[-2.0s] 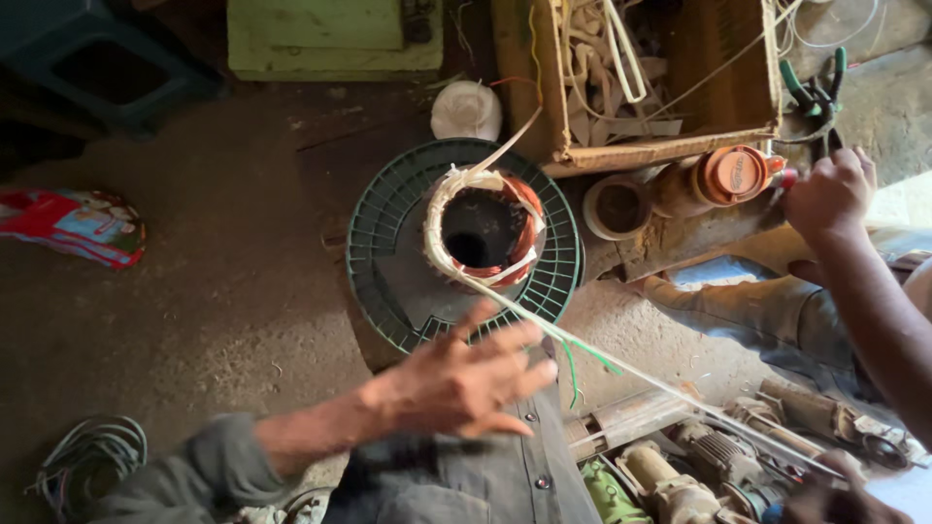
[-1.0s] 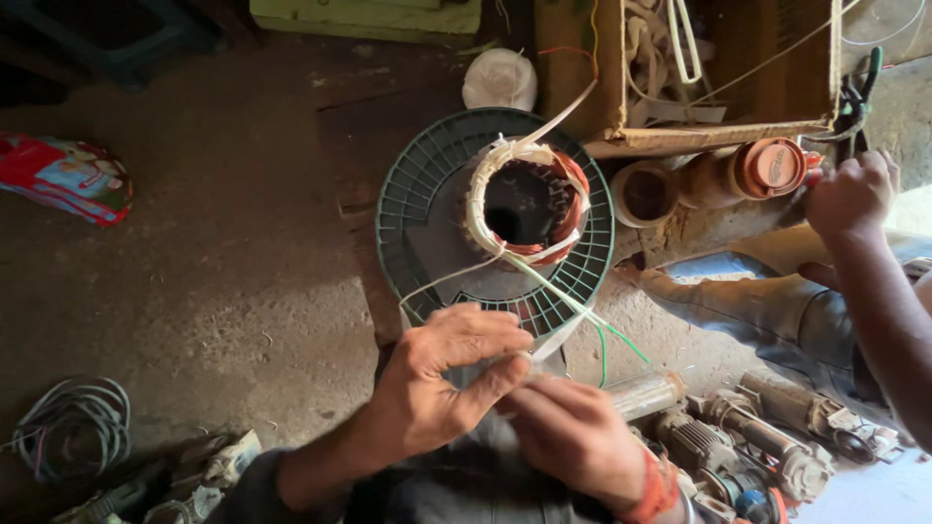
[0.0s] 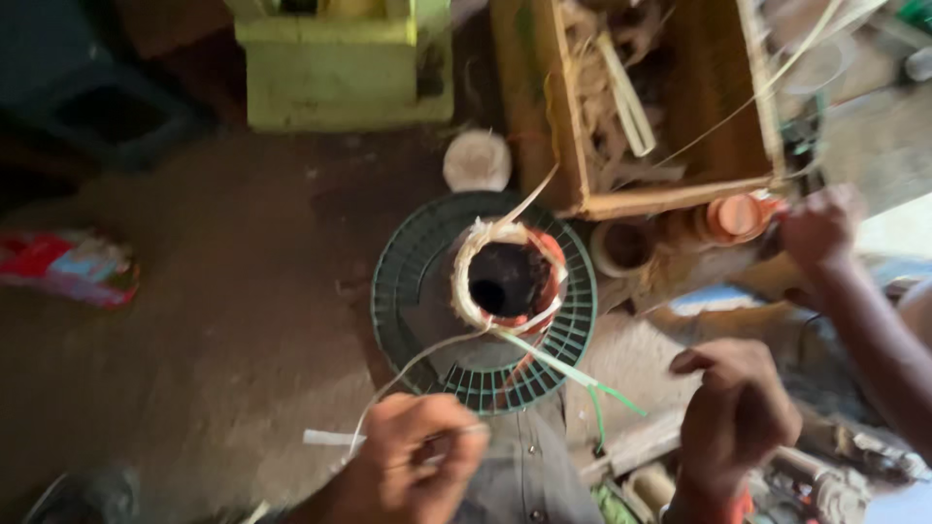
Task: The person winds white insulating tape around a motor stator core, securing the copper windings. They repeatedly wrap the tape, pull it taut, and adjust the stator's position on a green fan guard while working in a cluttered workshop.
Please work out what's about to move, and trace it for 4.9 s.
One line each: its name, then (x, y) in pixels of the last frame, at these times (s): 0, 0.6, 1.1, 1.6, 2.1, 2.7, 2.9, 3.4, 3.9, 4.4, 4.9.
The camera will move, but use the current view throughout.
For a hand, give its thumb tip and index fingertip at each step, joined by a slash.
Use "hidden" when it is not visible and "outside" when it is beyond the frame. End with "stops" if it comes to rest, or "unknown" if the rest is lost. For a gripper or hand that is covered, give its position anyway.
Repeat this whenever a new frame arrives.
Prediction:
motor stator with copper windings: (507, 277) (507, 277) (523, 309) (523, 304) (517, 279) (498, 281) (506, 294) (521, 310) stops
white insulating tape strip: (403, 370) (517, 406) (524, 422) (514, 429) (480, 381) (508, 342) (509, 339) (492, 332) (463, 330) (483, 375) (537, 387)
left hand: (479, 447)/(469, 446) (512, 369)/(480, 291) (481, 359)/(487, 354) (491, 367)/(487, 358) (490, 345)/(486, 336) (543, 387)/(529, 343) (539, 366)/(511, 361) (530, 360)/(514, 359) (451, 346)/(443, 347) (530, 464)/(546, 449) (569, 463)/(571, 470)
right hand: (697, 348)/(674, 350) (624, 344)/(633, 340) (574, 363)/(584, 360) (565, 366)/(565, 359) (544, 333)/(539, 325) (523, 307)/(509, 292) (524, 298)/(513, 284) (525, 303)/(509, 292) (599, 446)/(600, 427) (559, 427)/(549, 414) (590, 454)/(567, 448)

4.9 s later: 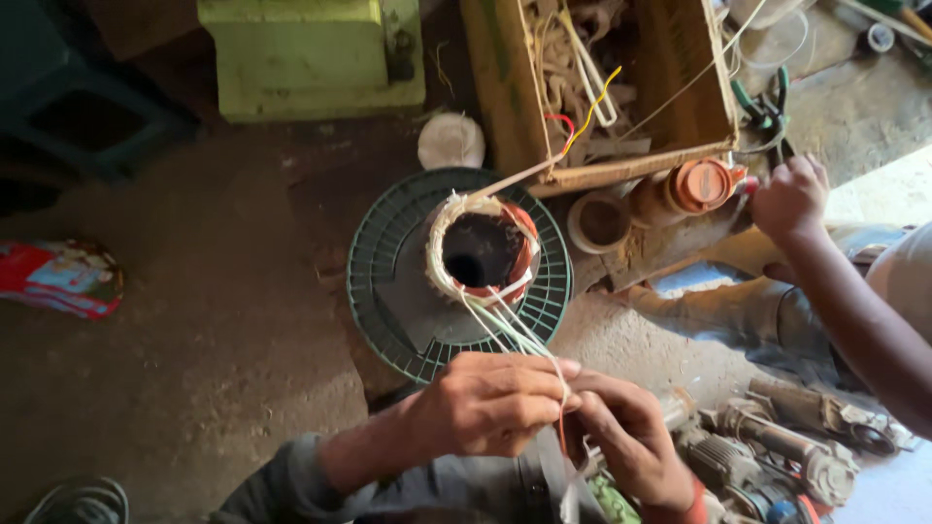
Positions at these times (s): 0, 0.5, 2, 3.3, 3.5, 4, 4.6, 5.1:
white insulating tape strip: (524, 332) (482, 262) (536, 302) (652, 308) (657, 320) (564, 302) (496, 289) (562, 299)
left hand: (556, 401)/(558, 404) (436, 293)/(460, 193) (534, 318)/(529, 308) (502, 314)/(503, 292) (504, 312)/(507, 292) (502, 312)/(502, 290) (502, 311)/(501, 294) (504, 317)/(496, 296)
right hand: (580, 398)/(557, 394) (684, 390)/(703, 377) (563, 320)/(552, 306) (738, 338)/(748, 308) (758, 332)/(770, 300) (569, 311)/(565, 287) (500, 277)/(534, 275) (586, 276)/(619, 305)

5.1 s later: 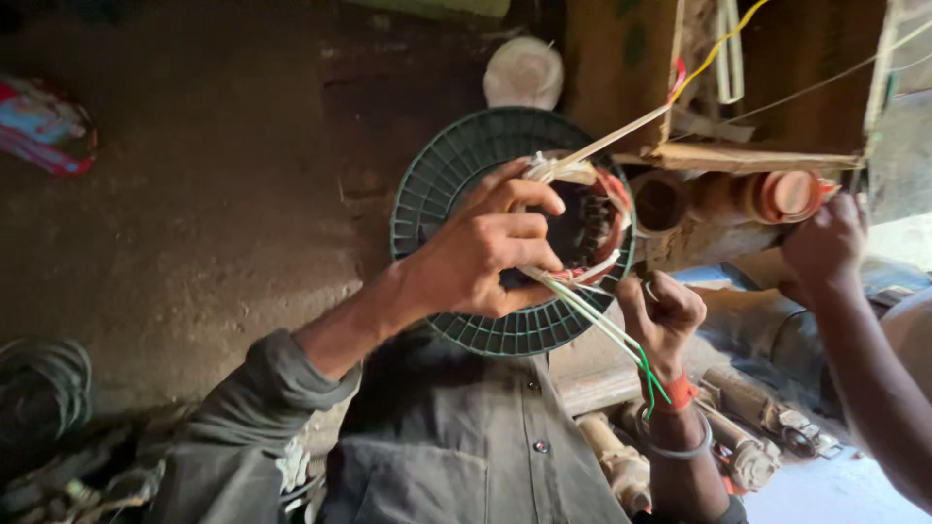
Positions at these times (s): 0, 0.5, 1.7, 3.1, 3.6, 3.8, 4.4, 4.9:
motor stator with copper windings: (571, 218) (573, 222) (597, 235) (572, 233) stops
white insulating tape strip: (594, 288) (837, 400) (587, 292) (638, 404) (438, 284) (453, 352) (481, 369) (431, 315)
left hand: (553, 300)/(552, 277) (551, 298)/(553, 277) (572, 297)/(560, 282) (581, 475)/(625, 361) (630, 485)/(627, 421) (433, 337)/(463, 374) (432, 383)/(426, 378) (583, 485)/(575, 462)
right hand: (627, 270)/(652, 307) (571, 227)/(662, 238) (804, 205)/(816, 211) (792, 223)/(801, 233) (793, 225)/(800, 233) (792, 228)/(801, 228) (796, 217)/(807, 223) (732, 349)/(730, 344)

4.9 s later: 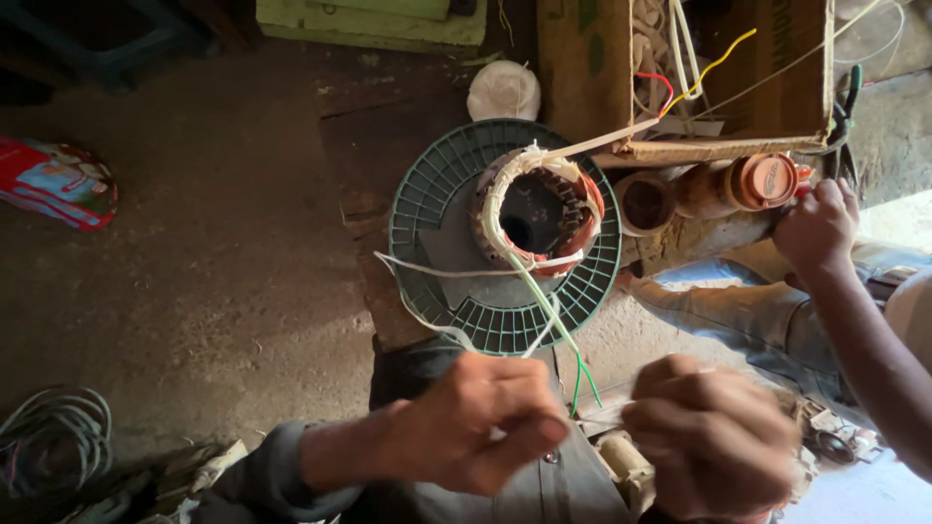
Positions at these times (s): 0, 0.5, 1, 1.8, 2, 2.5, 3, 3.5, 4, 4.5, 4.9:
motor stator with copper windings: (540, 211) (540, 211) (540, 211) (543, 231) (546, 230) (553, 231) (547, 211) (557, 208) stops
white insulating tape strip: (408, 291) (398, 281) (420, 251) (551, 305) (550, 304) (506, 288) (499, 279) (502, 267) (498, 258) (593, 306) (581, 295)
left hand: (560, 441)/(554, 423) (558, 427)/(546, 420) (519, 428)/(514, 427) (524, 245)/(478, 206) (520, 253)/(480, 207) (531, 260)/(488, 198) (528, 238)/(492, 201) (566, 315)/(560, 283) (578, 307)/(564, 300) (538, 288)/(512, 293) (588, 385)/(609, 369)
right hand: (712, 313)/(713, 310) (624, 365)/(655, 352) (748, 254)/(753, 243) (615, 299)/(628, 269) (619, 306)/(616, 277) (584, 290)/(581, 268) (574, 227)/(551, 212) (553, 220)/(546, 204) (565, 221)/(554, 186) (700, 375)/(707, 383) (648, 351)/(642, 327)

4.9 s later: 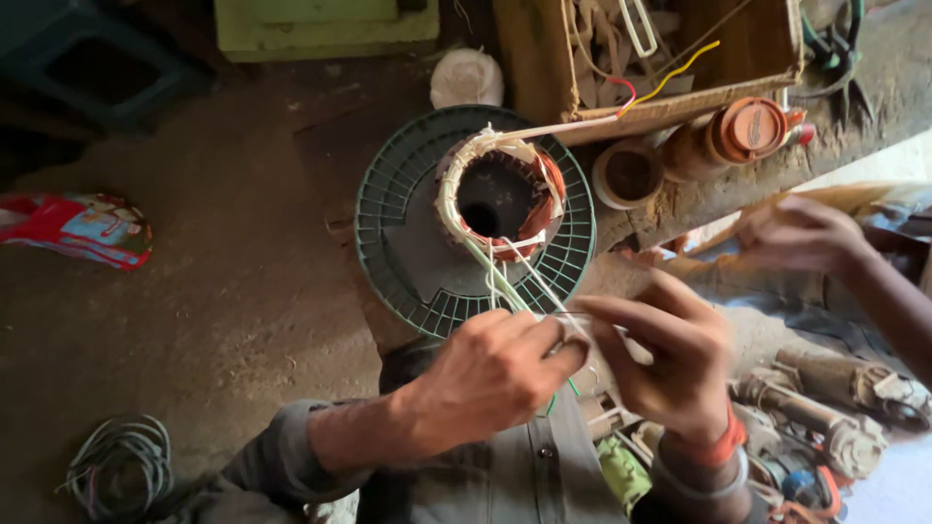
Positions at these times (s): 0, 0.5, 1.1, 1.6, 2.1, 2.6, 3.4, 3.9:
motor stator with copper windings: (501, 195) (501, 195) (501, 195) (501, 195) (500, 198) (505, 208) (515, 216) (514, 222)
white insulating tape strip: (536, 279) (519, 293) (502, 248) (520, 276) (576, 318) (521, 276) (538, 280) (527, 281)
left hand: (552, 369)/(568, 351) (537, 380)/(553, 379) (451, 260)/(497, 192) (503, 243)/(552, 212) (504, 279)/(495, 241) (490, 278)/(498, 259) (510, 286)/(498, 263) (518, 285)/(500, 269)
right hand: (612, 327)/(602, 304) (582, 356)/(551, 329) (676, 355)/(682, 362) (550, 311)/(548, 316) (632, 315)/(657, 283) (511, 292)/(563, 316) (584, 302)/(610, 331) (526, 288)/(549, 295)

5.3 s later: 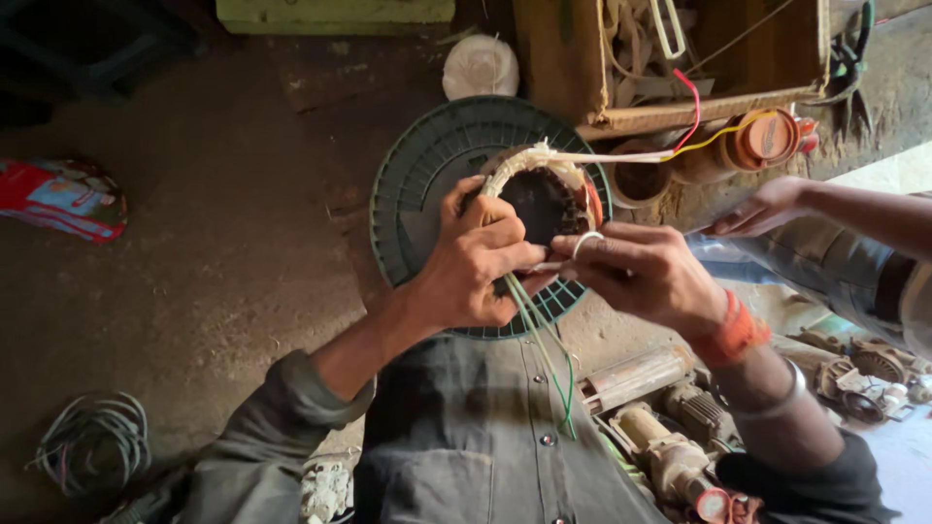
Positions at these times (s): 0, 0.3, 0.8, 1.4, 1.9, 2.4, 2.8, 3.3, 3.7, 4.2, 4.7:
motor stator with copper windings: (539, 208) (531, 206) (516, 192) (521, 195) (521, 195) (521, 195) (521, 195) (521, 195) (536, 228) (545, 233) (520, 198)
white insulating tape strip: (582, 242) (574, 262) (662, 309) (618, 402) (397, 276) (355, 302) (384, 275) (524, 321) (509, 367) (509, 371) (492, 278)
left hand: (537, 282)/(535, 263) (534, 293)/(534, 246) (466, 294)/(534, 221) (525, 404)/(514, 353) (368, 339)/(395, 348) (461, 409)/(433, 417) (494, 369)/(478, 368) (520, 276)/(512, 239) (504, 317)/(505, 308) (509, 329)/(507, 323) (513, 297)/(528, 278)
right hand: (569, 275)/(558, 240) (588, 280)/(591, 236) (819, 357)/(832, 354) (814, 407)/(804, 370) (438, 467)/(412, 449) (511, 379)/(504, 364) (590, 333)/(592, 318) (677, 262)/(682, 264) (572, 285)/(582, 270) (569, 292)/(562, 278) (541, 230)/(529, 193)

